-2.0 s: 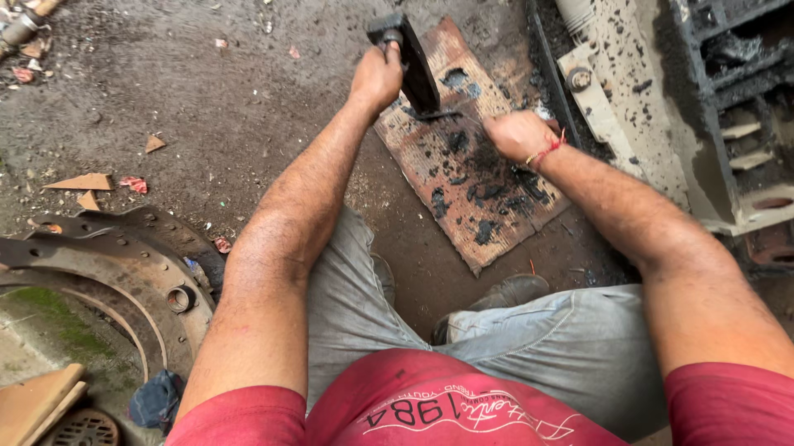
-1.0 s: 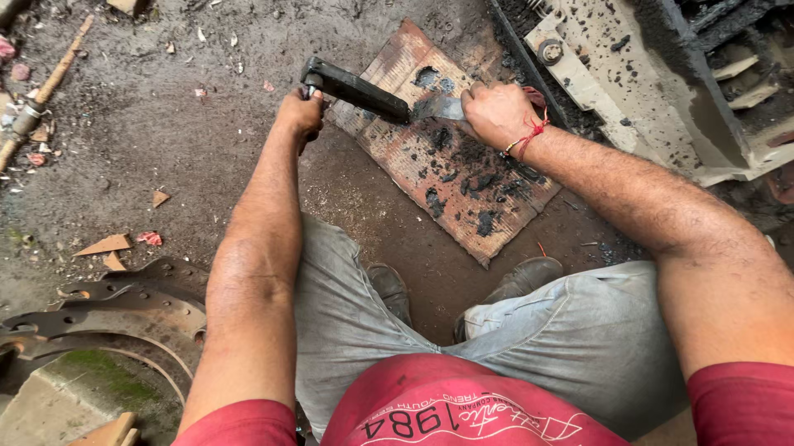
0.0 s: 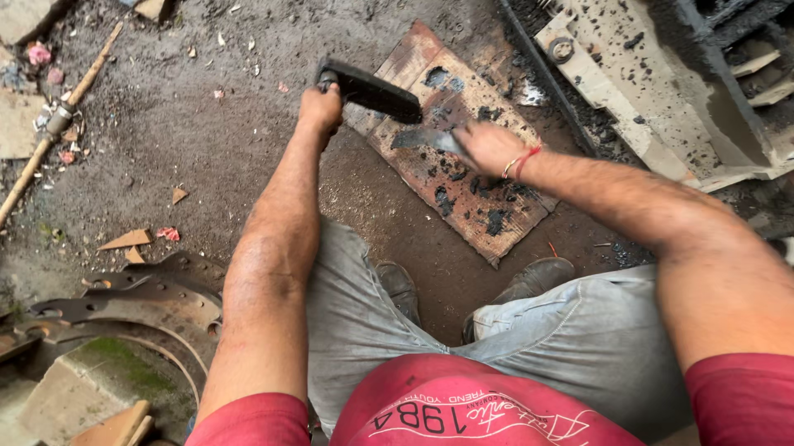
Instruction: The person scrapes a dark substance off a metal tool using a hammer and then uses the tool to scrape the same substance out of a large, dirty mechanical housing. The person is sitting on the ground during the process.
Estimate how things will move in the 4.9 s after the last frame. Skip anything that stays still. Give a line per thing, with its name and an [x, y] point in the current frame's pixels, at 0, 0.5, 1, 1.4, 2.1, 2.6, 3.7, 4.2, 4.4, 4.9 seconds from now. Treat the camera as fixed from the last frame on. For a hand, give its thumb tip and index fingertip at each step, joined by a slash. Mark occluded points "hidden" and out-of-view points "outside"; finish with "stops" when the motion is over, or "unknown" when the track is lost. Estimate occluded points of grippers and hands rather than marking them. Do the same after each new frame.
greasy metal wedge block with bolt: [368, 90] [373, 89] [381, 83] [385, 83] [393, 87] [393, 86] [380, 84] stops
bent flat metal scraper: [439, 140] [453, 176] [444, 77] [434, 75] [448, 116] [436, 58] [417, 78] [446, 103] [420, 84] [420, 81]
dirty red rag: [521, 130] [527, 164] hidden hidden hidden [564, 45] hidden hidden [515, 69] [511, 53]
left hand: [336, 85]/[332, 94] [345, 80]/[332, 85] [355, 89]/[345, 84] [361, 88]/[349, 82] [373, 92]/[362, 85] [374, 91]/[362, 88] [359, 82]/[358, 96] [360, 80]/[351, 96] stops
right hand: [459, 156]/[465, 141] [486, 178]/[465, 157] [456, 96]/[473, 79] [446, 92]/[474, 82] [468, 123]/[480, 121] [452, 77]/[483, 61] [436, 91]/[455, 77] [478, 106]/[493, 117] [445, 88]/[461, 89] [447, 88]/[448, 71]

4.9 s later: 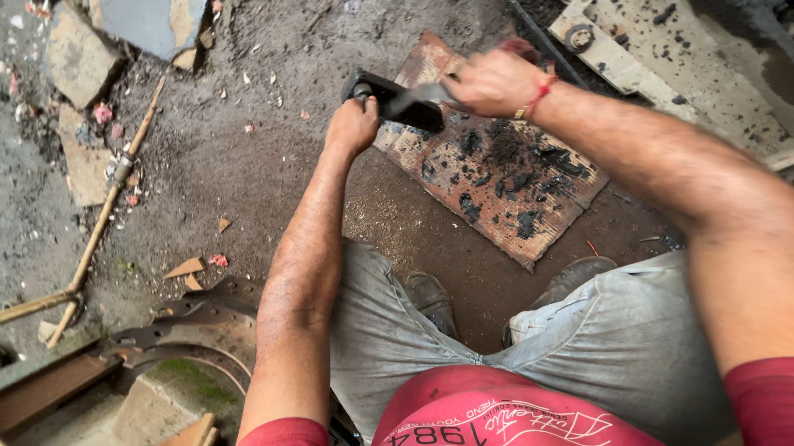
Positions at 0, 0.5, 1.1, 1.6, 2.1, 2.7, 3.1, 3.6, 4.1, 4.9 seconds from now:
greasy metal wedge block with bolt: [392, 100] [393, 100] [399, 98] [401, 93] [421, 110] [422, 112] [419, 106] [415, 95] [415, 95] [441, 77]
bent flat metal scraper: [428, 93] [468, 112] [476, 152] [550, 199] [597, 217] [604, 200] [595, 211] [614, 205] [477, 126] [557, 66]
dirty red rag: [519, 51] [557, 86] hidden hidden hidden [611, 255] [620, 256] [633, 250] [580, 88] [595, 112]
left hand: [372, 98]/[365, 117] [373, 100]/[367, 119] [389, 110]/[393, 119] [399, 111]/[391, 115] [400, 119]/[399, 130] [415, 118]/[411, 129] [411, 123]/[401, 124] [427, 124]/[423, 122] [409, 100]/[412, 112] [445, 103]/[433, 109]
right hand: [456, 96]/[456, 78] [498, 108]/[508, 110] [497, 163]/[513, 139] [545, 206]/[550, 211] [610, 247]/[632, 235] [624, 229]/[605, 243] [616, 234]/[607, 250] [631, 251]/[628, 264] [494, 135]/[518, 120] [585, 88]/[602, 108]

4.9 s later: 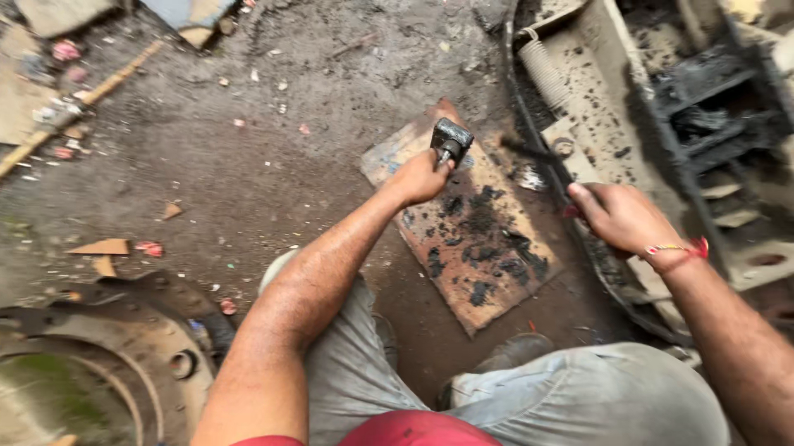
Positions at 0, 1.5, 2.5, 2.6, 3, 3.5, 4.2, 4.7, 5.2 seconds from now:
greasy metal wedge block with bolt: [452, 140] [468, 142] [461, 176] [460, 179] [459, 190] [457, 191] [458, 200] stops
bent flat metal scraper: [553, 166] [540, 222] [502, 178] [503, 181] [502, 197] [451, 179] [479, 202] [490, 222] [476, 205]
dirty red rag: [574, 212] hidden [615, 124] [610, 120] [605, 157] [520, 154] hidden hidden hidden
left hand: [450, 163]/[436, 164] [463, 163]/[452, 172] [498, 197]/[490, 207] [500, 204]/[494, 210] [504, 214]/[499, 226] [510, 228]/[505, 234] [499, 252]/[492, 249] [496, 252]/[491, 250] [489, 254]/[484, 252]
right hand: [573, 191]/[579, 210] [544, 230]/[564, 237] [561, 175]/[518, 156] [562, 180]/[518, 162] [543, 196]/[517, 179] [478, 177]/[471, 162] [496, 218]/[494, 194] [505, 238]/[509, 223] [488, 224]/[496, 217]

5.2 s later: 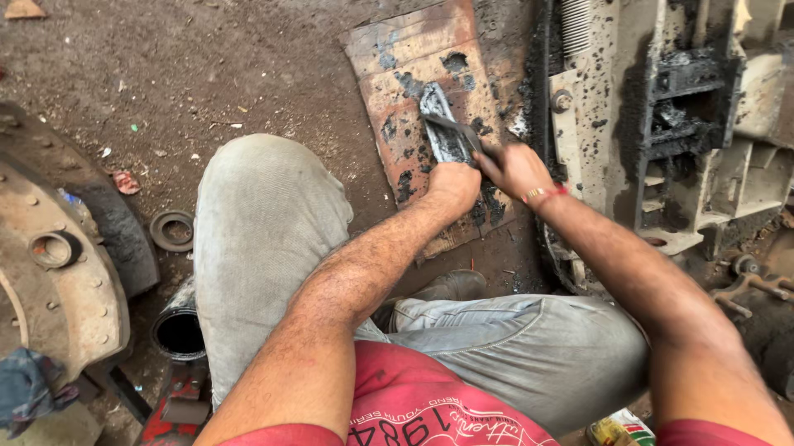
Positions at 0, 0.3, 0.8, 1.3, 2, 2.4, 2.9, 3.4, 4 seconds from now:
greasy metal wedge block with bolt: [444, 126] [448, 123] [445, 133] [439, 139] [436, 141] [447, 107] [401, 51] outside [133, 86]
bent flat metal scraper: [469, 136] [480, 150] [505, 97] [471, 101] [448, 96] [514, 57] [479, 118] [477, 129] [483, 104]
left hand: [464, 191]/[458, 187] [466, 189]/[460, 187] [454, 183]/[447, 181] [440, 176]/[427, 176] [442, 182]/[428, 184] [441, 99]/[434, 113] [406, 56]/[394, 85] outside [108, 119]/[105, 116]
right hand: [478, 160]/[483, 154] [486, 171]/[495, 154] [507, 121]/[515, 114] [468, 114]/[486, 125] [472, 128]/[476, 131] [517, 77]/[513, 89] [482, 154]/[479, 131] [483, 153]/[493, 138] [490, 130]/[502, 117]

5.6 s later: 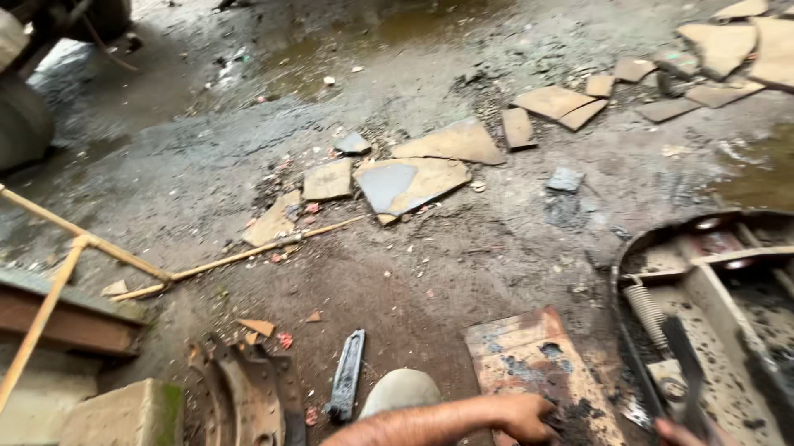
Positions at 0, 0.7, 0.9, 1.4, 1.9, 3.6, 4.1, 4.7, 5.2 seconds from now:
bent flat metal scraper: hidden [703, 418] [678, 376] [621, 393] [633, 377] hidden hidden hidden [558, 224]
small dark metal part: [550, 414] [576, 440] outside outside outside outside [370, 253] [284, 151] [309, 99]
left hand: [551, 442]/[556, 429] outside outside outside/[616, 440] outside outside [288, 199]/[280, 216] [292, 141]/[291, 158] [316, 100]/[319, 112]

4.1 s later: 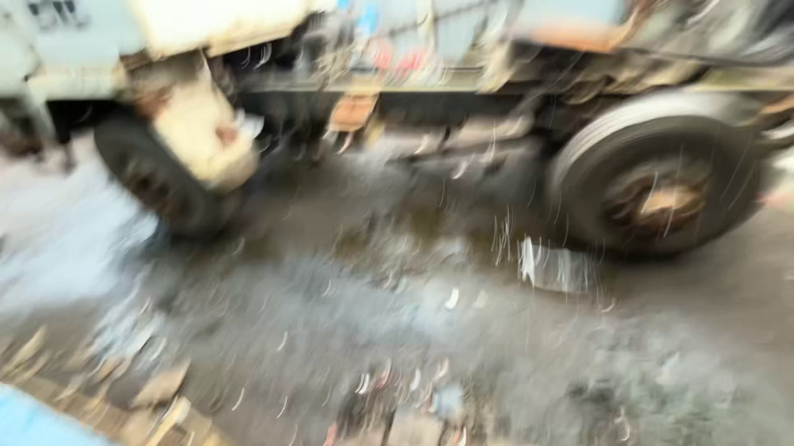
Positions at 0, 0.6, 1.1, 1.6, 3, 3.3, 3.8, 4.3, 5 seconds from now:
small dark metal part: [420, 424] [370, 287] [404, 275] [433, 400] outside outside outside outside outside
left hand: [375, 357]/[362, 355] [379, 288]/[372, 288] [410, 283]/[407, 283] [438, 412]/[435, 403] outside outside outside outside outside

